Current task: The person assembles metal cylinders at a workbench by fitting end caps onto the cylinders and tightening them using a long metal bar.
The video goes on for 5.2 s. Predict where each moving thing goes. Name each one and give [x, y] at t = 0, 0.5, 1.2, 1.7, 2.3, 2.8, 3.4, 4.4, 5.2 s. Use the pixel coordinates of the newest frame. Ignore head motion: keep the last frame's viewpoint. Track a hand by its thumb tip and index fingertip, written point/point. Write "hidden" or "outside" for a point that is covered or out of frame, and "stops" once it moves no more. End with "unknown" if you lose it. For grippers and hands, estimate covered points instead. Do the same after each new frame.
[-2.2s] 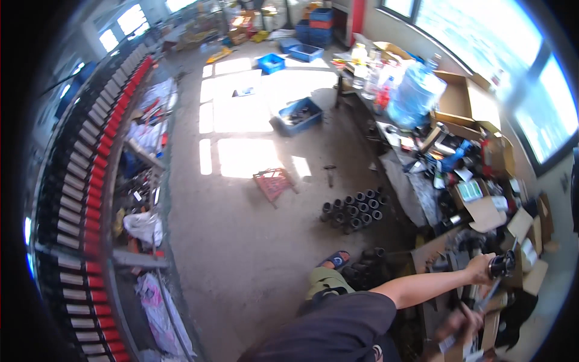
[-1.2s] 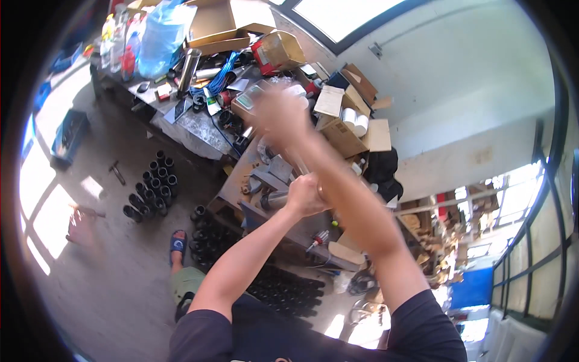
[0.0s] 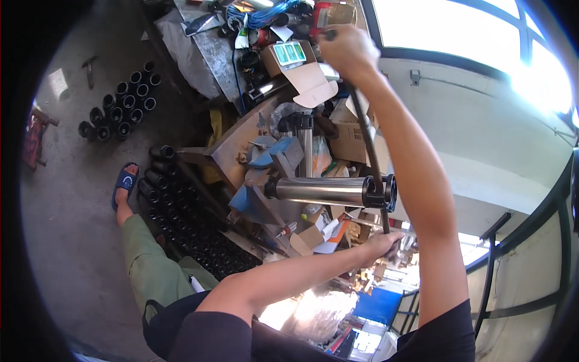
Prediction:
long metal bar: [373, 158] [376, 197] [371, 141] [373, 168] [396, 279] [416, 272] [342, 242] [433, 252] [373, 198]
steel cylinder with black end caps: [327, 190] [327, 190] [327, 190] [327, 190] [327, 190] [350, 186] [349, 193] [362, 234] [362, 234]
left hand: [398, 240]/[393, 247] [366, 257]/[358, 252] [369, 113]/[381, 113] [391, 94]/[381, 86] [377, 137]/[395, 124] [343, 205]/[353, 181] [344, 216]/[355, 187] [258, 188]/[230, 183] [344, 97]/[344, 85]
right hand: [334, 43]/[340, 42] [376, 126]/[373, 122] [389, 181]/[384, 182] [388, 221]/[379, 226] [345, 324]/[333, 329] [322, 305]/[318, 317] [275, 315]/[278, 330] [373, 200]/[397, 200] [371, 218]/[374, 215]

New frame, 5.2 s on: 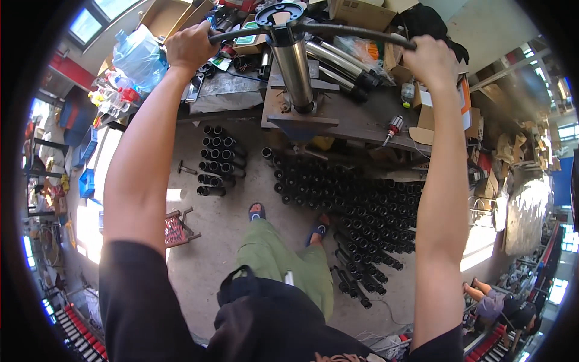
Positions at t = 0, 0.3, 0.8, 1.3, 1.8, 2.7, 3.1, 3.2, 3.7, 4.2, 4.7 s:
long metal bar: [317, 29] [337, 30] [338, 26] [437, 60] [391, 141] [385, 134] stops
steel cylinder with black end caps: [291, 65] [291, 65] [291, 65] [308, 76] [305, 138] [324, 76] [305, 81] [294, 93] [251, 112] [260, 103] [246, 161]
left hand: [225, 33]/[214, 34] [251, 22]/[239, 25] [254, 14]/[252, 1] [280, 85]/[282, 59] [273, 113]/[306, 138] [283, 74]/[342, 102] [258, 90]/[323, 84] [261, 96]/[315, 85] [235, 91]/[279, 110] [237, 96]/[287, 102] [265, 200]/[271, 171]
right hand: [410, 45]/[418, 41] [432, 61]/[442, 59] [425, 82]/[434, 82] [478, 100]/[481, 101] [365, 172]/[360, 181] [362, 246]/[362, 251] [359, 212]/[358, 214] [358, 212]/[357, 214] [359, 239]/[361, 241] [351, 222]/[353, 223] [293, 150]/[305, 117]

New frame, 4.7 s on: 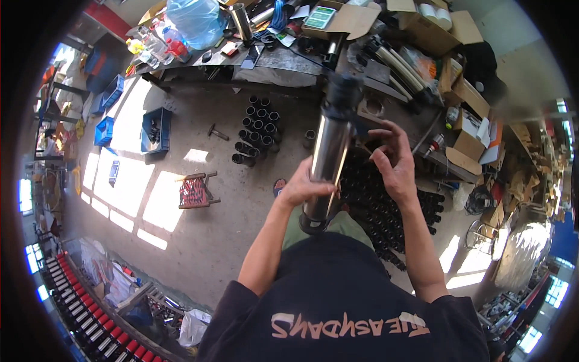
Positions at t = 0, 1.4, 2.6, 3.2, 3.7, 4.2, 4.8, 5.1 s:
long metal bar: [425, 136] [425, 136] [419, 175] [440, 138] [381, 56] [462, 86] [417, 71] [405, 82]
steel cylinder with black end caps: [329, 154] [364, 199] hidden hidden hidden hidden hidden hidden
steel cylinder with black end caps: hidden [268, 180] [390, 73] [391, 78] [427, 81] [405, 69] stops
left hand: [334, 190]/[338, 163] [249, 187]/[250, 196] [425, 62]/[410, 47] [420, 75]/[416, 56] [446, 84]/[423, 53] [417, 99]/[405, 114] [343, 8]/[334, 7] outside
right hand: [373, 152]/[384, 126] [367, 195]/[373, 196] [401, 238]/[396, 249] [427, 235]/[445, 217] [317, 95]/[313, 91] [437, 16]/[439, 14] [466, 138]/[478, 152] [395, 167]/[396, 188]

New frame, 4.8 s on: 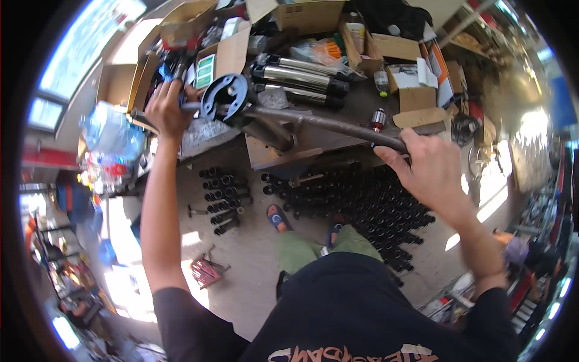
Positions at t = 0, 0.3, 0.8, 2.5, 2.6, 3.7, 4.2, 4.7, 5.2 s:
long metal bar: [276, 114] [267, 141] [231, 106] [301, 84] [318, 84] [373, 143] [366, 152] stops
steel cylinder with black end caps: [258, 125] [258, 125] [258, 125] [275, 119] [275, 122] [315, 178] [281, 182] [273, 182] [276, 196]
left hand: [187, 88]/[180, 94] [209, 42]/[203, 48] [178, 177]/[191, 180] [258, 86]/[284, 86] [257, 93]/[283, 92] [284, 187]/[325, 148] [258, 171]/[301, 157] [246, 166]/[292, 164] [249, 180]/[288, 165]
right hand: [383, 144]/[410, 145] [307, 231]/[326, 241] [263, 107]/[278, 82] [412, 80]/[418, 75] [426, 94]/[430, 90] [355, 168]/[353, 173] [378, 222]/[380, 225] [364, 210]/[366, 211] [367, 223]/[370, 223]

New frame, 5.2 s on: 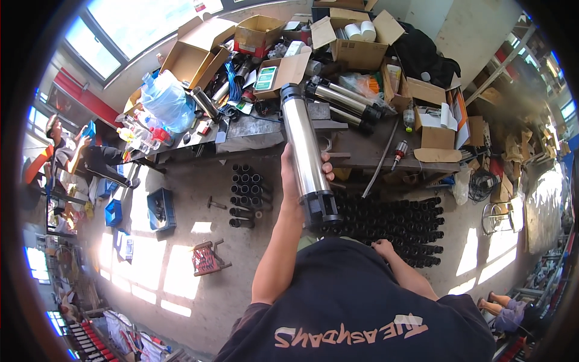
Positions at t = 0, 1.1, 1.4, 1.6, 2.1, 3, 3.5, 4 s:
steel cylinder with black end caps: [307, 156] [291, 152] [293, 157] [285, 154] [285, 145] [287, 214] [311, 223] hidden
left hand: [289, 143]/[319, 141] [272, 157]/[310, 145] [272, 146]/[307, 154] [265, 147]/[300, 144] [284, 145]/[294, 143] [241, 232]/[231, 232] [244, 231]/[236, 235] [258, 230]/[239, 199]
right hand: [373, 242]/[376, 244] [357, 200]/[356, 200] [371, 230]/[372, 230] [383, 245]/[386, 249] [366, 214]/[368, 213] [290, 219]/[300, 214] [312, 227]/[320, 220] [378, 174]/[369, 181]

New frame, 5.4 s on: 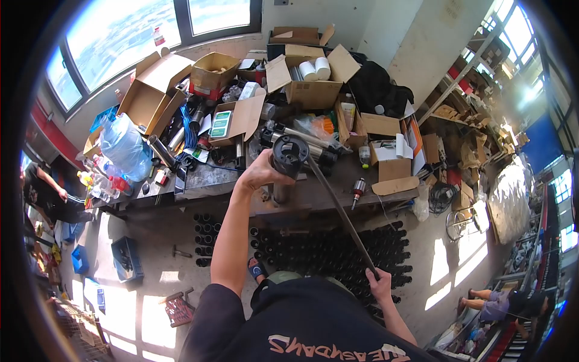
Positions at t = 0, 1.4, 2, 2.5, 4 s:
long metal bar: [342, 213] [332, 116] [270, 149] [287, 154] [345, 218]
steel cylinder with black end caps: [284, 176] [261, 179] [261, 179] [261, 179] [273, 220]
left hand: [295, 183]/[294, 161] [308, 187]/[312, 199] [202, 168]/[192, 162] [217, 142]/[210, 144] [242, 213]/[293, 218]
right hand: [367, 271]/[370, 278] [290, 68]/[292, 70] [341, 120]/[347, 119] [372, 150]/[378, 160] [346, 251]/[347, 266]

